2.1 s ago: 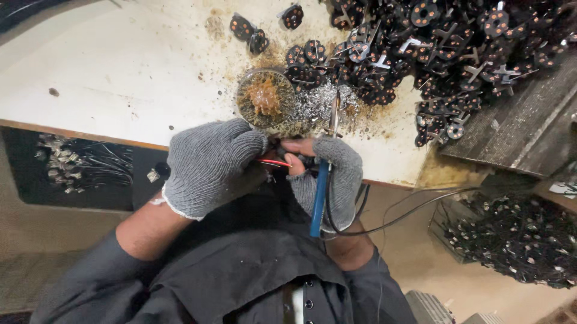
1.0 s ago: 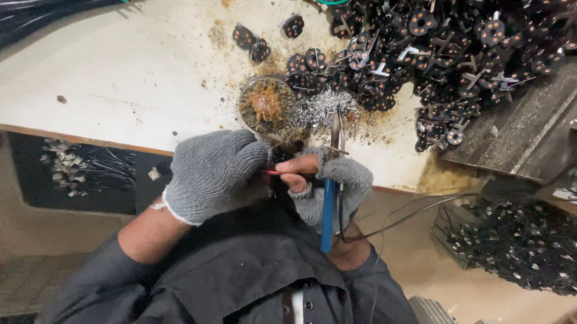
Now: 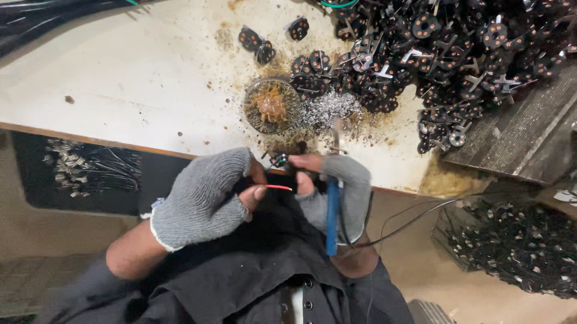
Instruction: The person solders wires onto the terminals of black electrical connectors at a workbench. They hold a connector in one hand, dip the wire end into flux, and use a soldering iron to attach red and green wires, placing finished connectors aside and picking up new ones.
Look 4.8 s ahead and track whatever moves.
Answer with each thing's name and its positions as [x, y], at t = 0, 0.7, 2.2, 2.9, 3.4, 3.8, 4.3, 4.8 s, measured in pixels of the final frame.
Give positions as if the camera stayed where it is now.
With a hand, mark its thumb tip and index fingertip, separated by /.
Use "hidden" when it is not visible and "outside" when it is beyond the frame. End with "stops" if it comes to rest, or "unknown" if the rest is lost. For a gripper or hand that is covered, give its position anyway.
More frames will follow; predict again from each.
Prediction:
blue-handled soldering iron: [333, 184] [342, 184] [357, 188] [356, 175] [352, 175] [350, 176] [344, 196] [316, 180]
black connector with red and green wired cable: [280, 163] [287, 159] [228, 110] [217, 48] [216, 48] [210, 48] [292, 176] [276, 159]
left hand: [261, 190]/[254, 188] [279, 189]/[271, 183] [251, 154]/[237, 158] [235, 107]/[223, 101] [237, 106]/[224, 101] [237, 105]/[221, 104] [277, 225]/[267, 219] [267, 180]/[260, 167]
right hand: [299, 175]/[309, 165] [293, 185]/[327, 167] [312, 171]/[357, 168] [312, 164]/[354, 162] [310, 160]/[347, 158] [308, 160]/[347, 160] [289, 188]/[305, 166] [280, 171]/[288, 153]

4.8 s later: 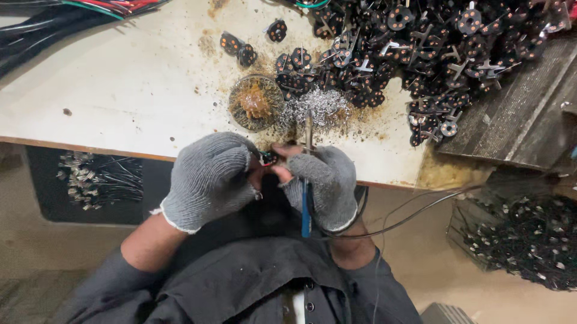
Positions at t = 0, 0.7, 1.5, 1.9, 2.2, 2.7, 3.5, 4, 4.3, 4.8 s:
blue-handled soldering iron: [307, 176] [308, 172] [310, 207] [306, 208] [308, 209] [313, 209] [305, 208] [311, 209] [312, 210] [316, 205]
left hand: [259, 180]/[251, 167] [263, 171]/[255, 159] [264, 171]/[256, 162] [266, 172]/[260, 161] stops
right hand: [272, 169]/[278, 151] [275, 171]/[283, 157] [290, 203]/[296, 188] [289, 207]/[288, 192] [289, 206]/[288, 191] [294, 205]/[294, 187] [288, 205]/[288, 192] [293, 205]/[296, 190] [291, 205]/[296, 191] [292, 199]/[301, 186]

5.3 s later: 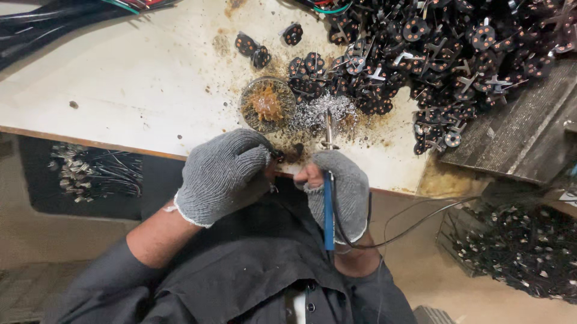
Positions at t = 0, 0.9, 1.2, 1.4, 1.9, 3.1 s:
left hand: [270, 169]/[263, 162] [268, 177]/[263, 160] [267, 181]/[264, 161] [264, 179]/[261, 163] [204, 191]/[198, 176] [321, 318]/[335, 313]
right hand: [307, 165]/[308, 166] [290, 166]/[287, 158] [292, 166]/[289, 159] [289, 165]/[299, 164] [298, 163]/[304, 157] [296, 171]/[290, 166]

